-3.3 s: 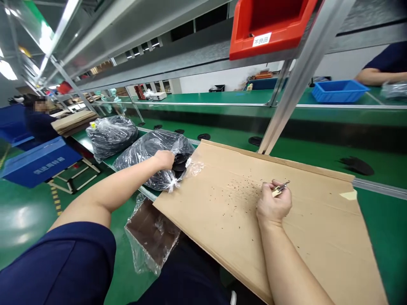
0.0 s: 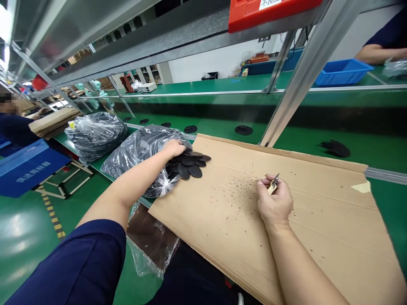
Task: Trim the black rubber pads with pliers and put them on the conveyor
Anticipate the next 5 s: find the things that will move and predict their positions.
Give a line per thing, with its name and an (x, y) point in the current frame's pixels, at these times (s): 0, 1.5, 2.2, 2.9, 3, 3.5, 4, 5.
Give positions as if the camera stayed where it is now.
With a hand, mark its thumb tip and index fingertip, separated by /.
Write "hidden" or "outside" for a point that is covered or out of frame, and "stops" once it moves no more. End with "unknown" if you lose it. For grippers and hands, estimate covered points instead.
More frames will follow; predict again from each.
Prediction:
small pliers with cream handles: (273, 184) (270, 184) (268, 185) (275, 185) (275, 185) (273, 185) (329, 204) (352, 198)
pile of black oval discs: (188, 163) (197, 164) (207, 171) (206, 172) (207, 171) (204, 174) (199, 173) (202, 170)
left hand: (185, 147)/(182, 146) (177, 143)/(165, 140) (195, 151)/(189, 148) (194, 154)/(188, 151) (201, 157)/(196, 153) (221, 250)/(225, 203) (250, 208)/(239, 182) (290, 237)/(292, 219)
right hand: (260, 181)/(266, 176) (256, 181)/(263, 177) (254, 182)/(261, 176) (260, 182)/(267, 177) (261, 182)/(268, 178) (259, 183)/(266, 178) (305, 199)/(315, 192) (325, 201)/(337, 196)

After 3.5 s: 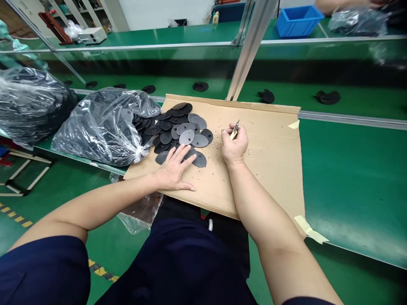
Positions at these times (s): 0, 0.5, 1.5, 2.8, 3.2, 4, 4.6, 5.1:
small pliers with cream handles: (235, 130) (272, 134) (287, 130) (257, 91) (252, 101) (238, 131) (234, 137) (232, 138)
black crescent rubber pad: (266, 96) (266, 96) (266, 96) hidden hidden (212, 118) (217, 119) (219, 120)
left hand: (194, 190)/(196, 154) (217, 154)/(208, 134) (244, 166)/(246, 152) (239, 163)/(242, 154) (242, 155)/(238, 142) (213, 118)/(212, 120) (214, 127)/(210, 123) (215, 128)/(212, 124)
right hand: (224, 130)/(230, 126) (257, 135)/(264, 128) (270, 136)/(279, 131) (257, 94)/(259, 91) unknown

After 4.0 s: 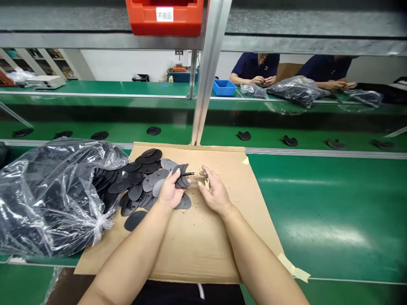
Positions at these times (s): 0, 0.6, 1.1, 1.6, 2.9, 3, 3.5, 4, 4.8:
small pliers with cream handles: (206, 179) (204, 182) (203, 183) (204, 183) (215, 176) (210, 177) (220, 181) (197, 188) (195, 185)
black crescent rubber pad: (181, 173) (185, 175) (187, 176) (186, 177) (200, 176) (200, 176) (203, 173) (187, 180) (188, 183)
left hand: (182, 169)/(181, 169) (184, 178)/(180, 174) (186, 179)/(182, 175) (188, 178)/(183, 174) (195, 179)/(190, 172) (197, 182)/(191, 173) (193, 174)/(191, 175) (184, 169)/(190, 172) (189, 173)/(192, 173)
right hand: (200, 183)/(201, 167) (199, 184)/(196, 176) (199, 186)/(196, 179) (203, 186)/(198, 185) (209, 179)/(209, 174) (207, 179)/(208, 175) (209, 178)/(209, 175) (191, 191)/(190, 181) (198, 189)/(195, 178)

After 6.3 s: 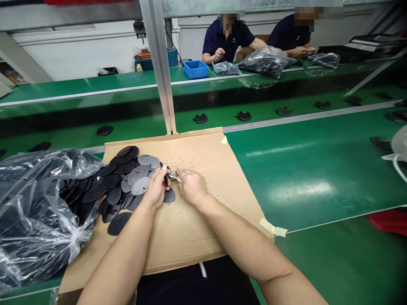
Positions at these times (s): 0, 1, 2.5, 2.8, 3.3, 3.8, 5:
small pliers with cream handles: (175, 176) (176, 174) (193, 169) (192, 172) (191, 173) (189, 167) (184, 177)
black crescent rubber pad: (165, 174) (167, 174) (166, 158) (168, 164) (172, 169) stops
black oval disc: (169, 196) (169, 196) (180, 171) (181, 172) (175, 173) (173, 174) hidden
left hand: (167, 165)/(170, 168) (169, 166)/(170, 163) (158, 163)/(155, 162) (170, 169)/(167, 164) (174, 172)/(172, 166) (174, 173)/(173, 165) (170, 170)/(173, 167)
right hand: (181, 180)/(177, 175) (182, 175)/(178, 171) (182, 170)/(184, 167) (183, 171)/(183, 169) (181, 165)/(184, 167) (178, 171)/(182, 170) (176, 176)/(171, 173)

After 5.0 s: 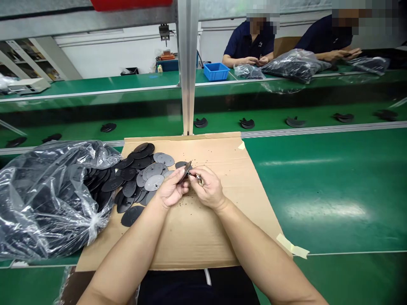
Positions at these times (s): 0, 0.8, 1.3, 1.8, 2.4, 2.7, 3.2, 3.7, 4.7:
small pliers with cream handles: (199, 179) (215, 166) (218, 166) (209, 168) (198, 171) (189, 179) (189, 178) (189, 177) (186, 182)
black crescent rubber pad: (186, 172) (156, 126) (149, 131) stops
black crescent rubber pad: (200, 123) (200, 123) (200, 123) (174, 110) (169, 172) stops
left hand: (185, 171)/(187, 168) (158, 130)/(158, 123) unknown
right hand: (191, 177)/(186, 174) (207, 162)/(207, 163) (210, 161)/(209, 163) (196, 167)/(205, 161) (190, 173)/(193, 157) (185, 184)/(185, 166) (186, 182)/(185, 168) (193, 180)/(187, 168) (185, 187)/(180, 174)

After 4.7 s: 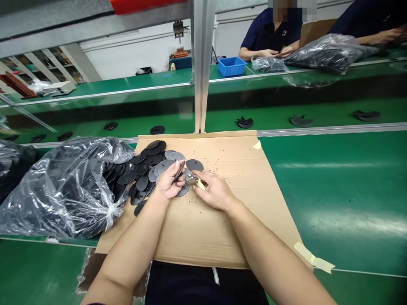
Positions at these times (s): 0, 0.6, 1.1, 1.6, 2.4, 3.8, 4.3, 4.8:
small pliers with cream handles: (196, 180) (195, 182) (198, 185) (195, 168) (212, 175) (213, 172) (209, 178) (212, 172)
black crescent rubber pad: (179, 170) (183, 175) (186, 178) (180, 162) (186, 167) (192, 171) (192, 172) (185, 163)
black oval disc: (195, 165) (195, 165) (195, 165) (197, 169) (201, 177) (196, 178) hidden hidden
left hand: (182, 161)/(184, 162) (186, 164)/(188, 164) (189, 167)/(190, 167) (176, 158)/(173, 156) (195, 175)/(192, 166) (197, 174)/(195, 165) (192, 172)/(195, 167) (188, 161)/(180, 152)
right hand: (195, 185)/(191, 172) (196, 187)/(189, 175) (203, 190)/(193, 181) (200, 174)/(192, 162) (204, 180)/(203, 172) (198, 173)/(205, 169) (199, 176)/(197, 175) (204, 169)/(203, 168)

